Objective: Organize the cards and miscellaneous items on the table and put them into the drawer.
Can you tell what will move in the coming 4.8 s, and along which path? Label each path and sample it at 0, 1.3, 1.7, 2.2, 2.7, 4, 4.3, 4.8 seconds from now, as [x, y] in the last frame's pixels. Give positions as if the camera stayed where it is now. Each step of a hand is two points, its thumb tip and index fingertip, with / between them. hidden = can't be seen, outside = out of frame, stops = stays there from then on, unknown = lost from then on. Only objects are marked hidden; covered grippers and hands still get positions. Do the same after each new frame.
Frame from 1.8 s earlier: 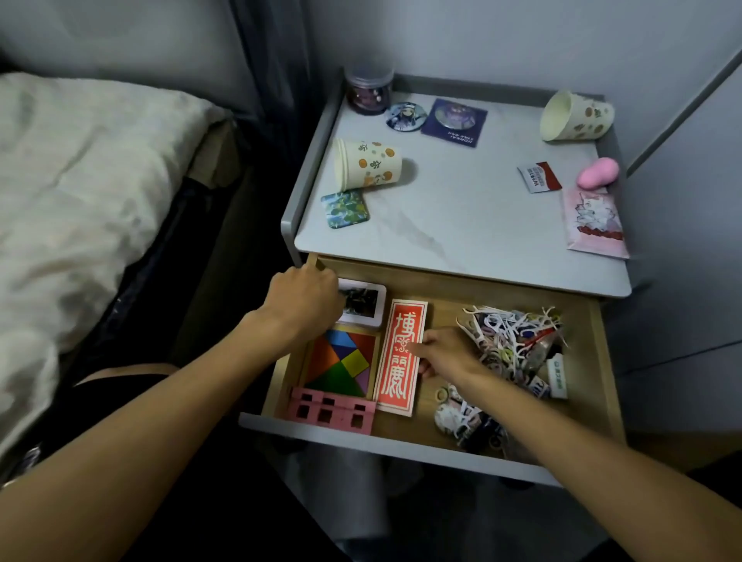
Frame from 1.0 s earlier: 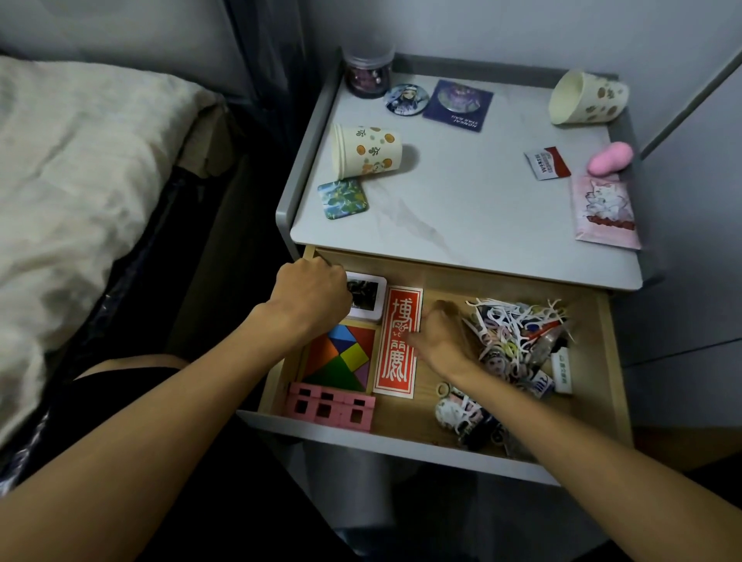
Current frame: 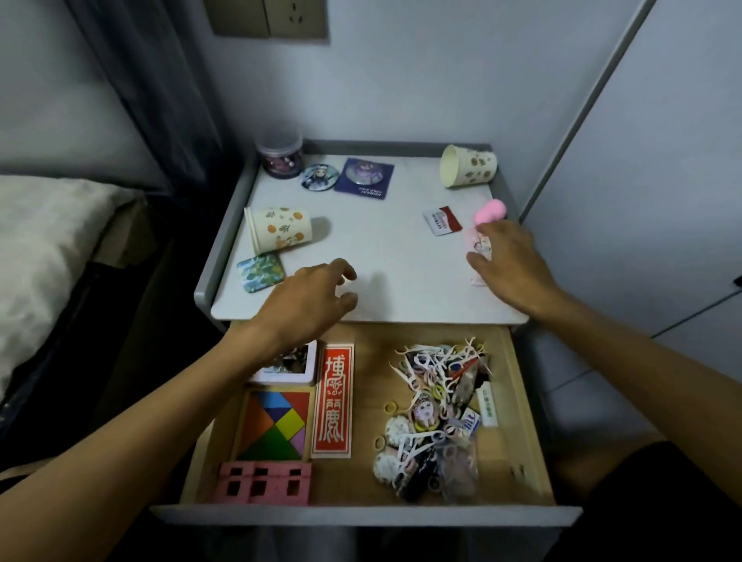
purple Honkai Star Rail badge card: [364, 177] [365, 174] [379, 176] [329, 197] [210, 225] [230, 308] [251, 340] [240, 391]
small red and white packet: [442, 220] [442, 220] [442, 220] [399, 238] [346, 261] [324, 278] [296, 303] [289, 364]
green patterned square card: [261, 271] [261, 271] [261, 271] [261, 271] [261, 271] [296, 271] [258, 293] [237, 350]
left hand: [357, 291]/[356, 271] [339, 167]/[337, 160] [363, 188]/[343, 164] [327, 184]/[315, 186] [191, 218]/[191, 220] [215, 298]/[232, 287] [240, 301]/[251, 311] [255, 358]/[251, 360]
right hand: [470, 255]/[477, 232] [358, 179]/[374, 156] [371, 180]/[383, 157] [437, 214]/[444, 204] [332, 273]/[327, 251] [305, 275]/[306, 270] [278, 303]/[274, 287] [266, 358]/[270, 359]

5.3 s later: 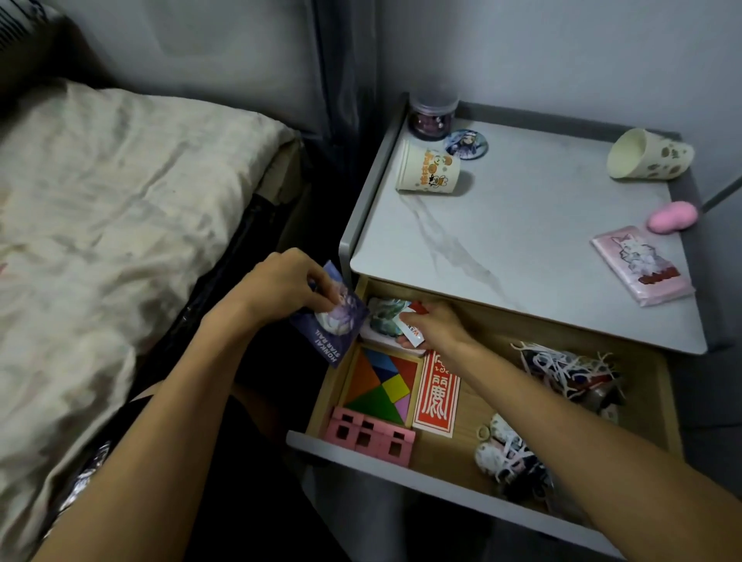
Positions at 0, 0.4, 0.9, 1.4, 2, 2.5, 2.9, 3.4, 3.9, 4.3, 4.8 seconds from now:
purple Honkai Star Rail badge card: [330, 316] [332, 313] [338, 315] [346, 310] [397, 313] [438, 360] [393, 375] [378, 386] stops
small red and white packet: [412, 326] [400, 323] [426, 331] [411, 323] stops
stacked paper cups with orange print: [428, 170] [428, 170] [428, 170] [428, 170] [428, 170] [451, 233] [447, 225] [438, 227] [450, 224] [510, 149] [502, 114]
left hand: [334, 310]/[337, 303] [336, 306]/[341, 300] [338, 305]/[343, 299] [343, 300]/[351, 295] [387, 308]/[388, 271] [448, 241]/[419, 222] [430, 215]/[418, 211] [418, 229]/[412, 222] [422, 226]/[419, 218] [431, 184]/[426, 179] [428, 177]/[432, 181]
right hand: [401, 320]/[401, 315] [387, 316]/[392, 316] [434, 319]/[421, 327] [415, 315]/[421, 331] [411, 312]/[400, 312] [460, 374]/[456, 368] [412, 365]/[411, 370] [395, 374]/[412, 383] [447, 253]/[460, 195] [492, 172]/[523, 135] [502, 132]/[527, 96]

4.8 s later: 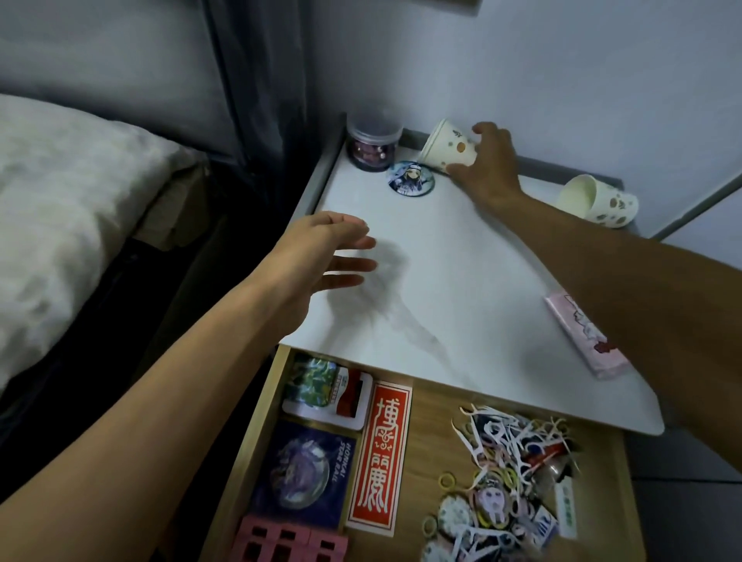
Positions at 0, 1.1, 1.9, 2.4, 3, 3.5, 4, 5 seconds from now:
stacked paper cups with orange print: [450, 149] [451, 165] stops
white speckled round badge: [456, 515] [456, 515] [454, 516] [453, 514] [444, 456] [431, 470] [415, 443] [447, 441]
white speckled round badge: [438, 553] [438, 553] [438, 553] [438, 553] [438, 553] outside outside [452, 438]
pink cartoon character badge: [492, 504] [492, 504] [501, 496] hidden hidden hidden hidden [490, 457]
left hand: [363, 228]/[368, 231] [425, 543]/[426, 505] [439, 522]/[468, 490] [446, 523]/[473, 492] [460, 471]/[462, 454] [461, 464]/[457, 457] [440, 444]/[441, 451] [461, 448]/[465, 438]
right hand: [451, 168]/[476, 131] [506, 543]/[479, 481] [492, 528]/[490, 482] [499, 529]/[495, 534] outside/[459, 530] outside/[439, 520] outside [433, 473]/[441, 412]

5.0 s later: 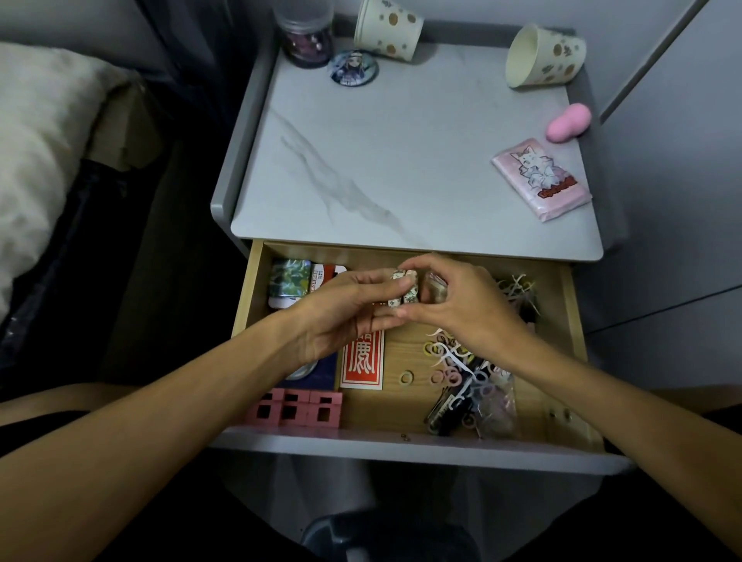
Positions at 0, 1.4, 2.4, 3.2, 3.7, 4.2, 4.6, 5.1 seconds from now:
white speckled round badge: [402, 287] [333, 284] [265, 254] [273, 264] [307, 304] [314, 296] [318, 274] [318, 285]
white speckled round badge: [409, 287] [336, 288] [265, 257] [273, 266] [290, 270] [307, 275] [320, 278] [326, 309]
pink cartoon character badge: [435, 286] [366, 291] [264, 394] [265, 405] stops
left hand: [410, 284]/[422, 287] [346, 289]/[342, 283] [285, 260]/[278, 252] [293, 269]/[283, 257] [313, 312]/[305, 295] [324, 309]/[323, 266] [333, 295]/[324, 258] [321, 304]/[324, 271]
right hand: [391, 312]/[396, 267] [314, 320]/[326, 253] [253, 392]/[258, 384] [255, 409]/[255, 382] [308, 276]/[311, 285] [310, 287]/[305, 283] [327, 273]/[316, 272] [297, 283]/[315, 288]

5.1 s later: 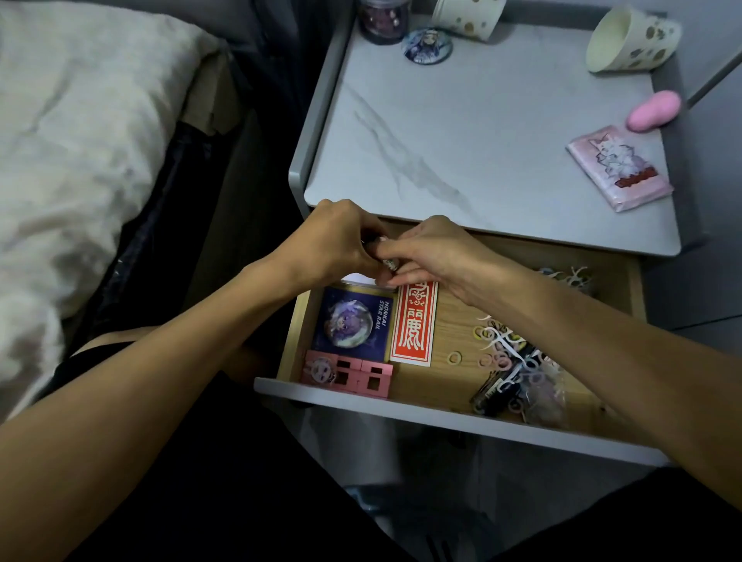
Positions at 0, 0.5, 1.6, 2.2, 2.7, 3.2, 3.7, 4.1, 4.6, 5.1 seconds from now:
white speckled round badge: [386, 256] [391, 306] [362, 377] stops
white speckled round badge: [392, 280] [391, 309] [363, 379] hidden hidden hidden hidden hidden hidden hidden
small screwdriver: hidden hidden hidden hidden hidden hidden [516, 376] [515, 370] [469, 302] [459, 306]
left hand: [388, 275]/[392, 243] [331, 231]/[329, 219] [340, 235]/[335, 243] [339, 238]/[330, 243] [469, 341]/[468, 340] [501, 399]/[498, 362] [514, 399]/[493, 363] [510, 379]/[496, 367] [456, 310]/[464, 314] [453, 316]/[463, 316]
right hand: [367, 252]/[380, 261] [383, 323]/[382, 299] [380, 369]/[349, 358] [386, 370]/[341, 346] [542, 372]/[517, 357] [548, 369]/[534, 362] [563, 362]/[545, 347] [547, 348]/[532, 342] [519, 386]/[484, 360] [512, 377]/[487, 364]

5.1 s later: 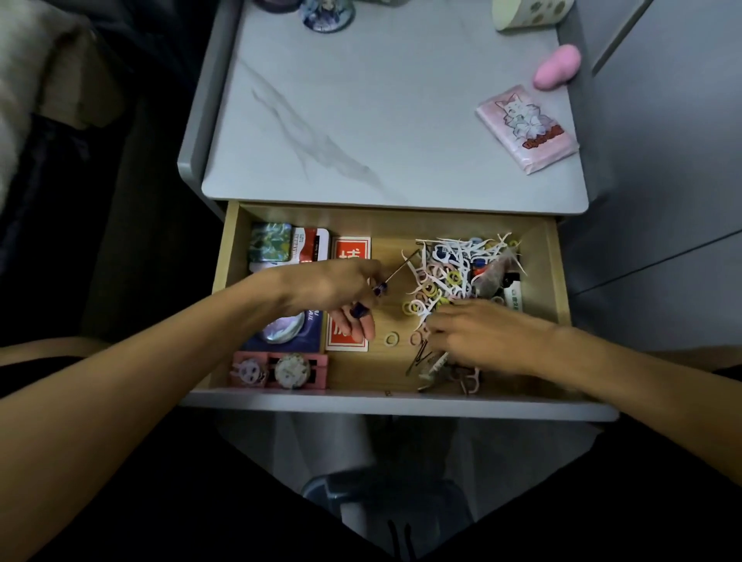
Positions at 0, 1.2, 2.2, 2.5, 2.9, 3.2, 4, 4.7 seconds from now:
small screwdriver: [381, 286] [384, 218] [343, 255] [295, 215] [311, 211] [292, 207] [277, 184] [256, 167]
black pen with clear cap: [435, 369] [477, 241] [388, 279] [358, 220] [353, 176] [327, 167] [297, 136] [283, 137]
dark green pencil: hidden [468, 251] [381, 304] [418, 254] [425, 241] [387, 213] [356, 276] [339, 292]
left hand: [377, 298]/[388, 296] [414, 240]/[408, 245] [369, 279]/[350, 284] [318, 232]/[312, 251] [332, 221]/[326, 229] [340, 206]/[320, 239] [319, 195]/[299, 225] [276, 159]/[292, 186]
right hand: [447, 350]/[423, 340] [469, 255]/[479, 265] [377, 313]/[385, 307] [412, 264]/[412, 268] [407, 203]/[395, 213] [394, 232]/[378, 215] [366, 305]/[364, 295] [341, 308]/[341, 302]

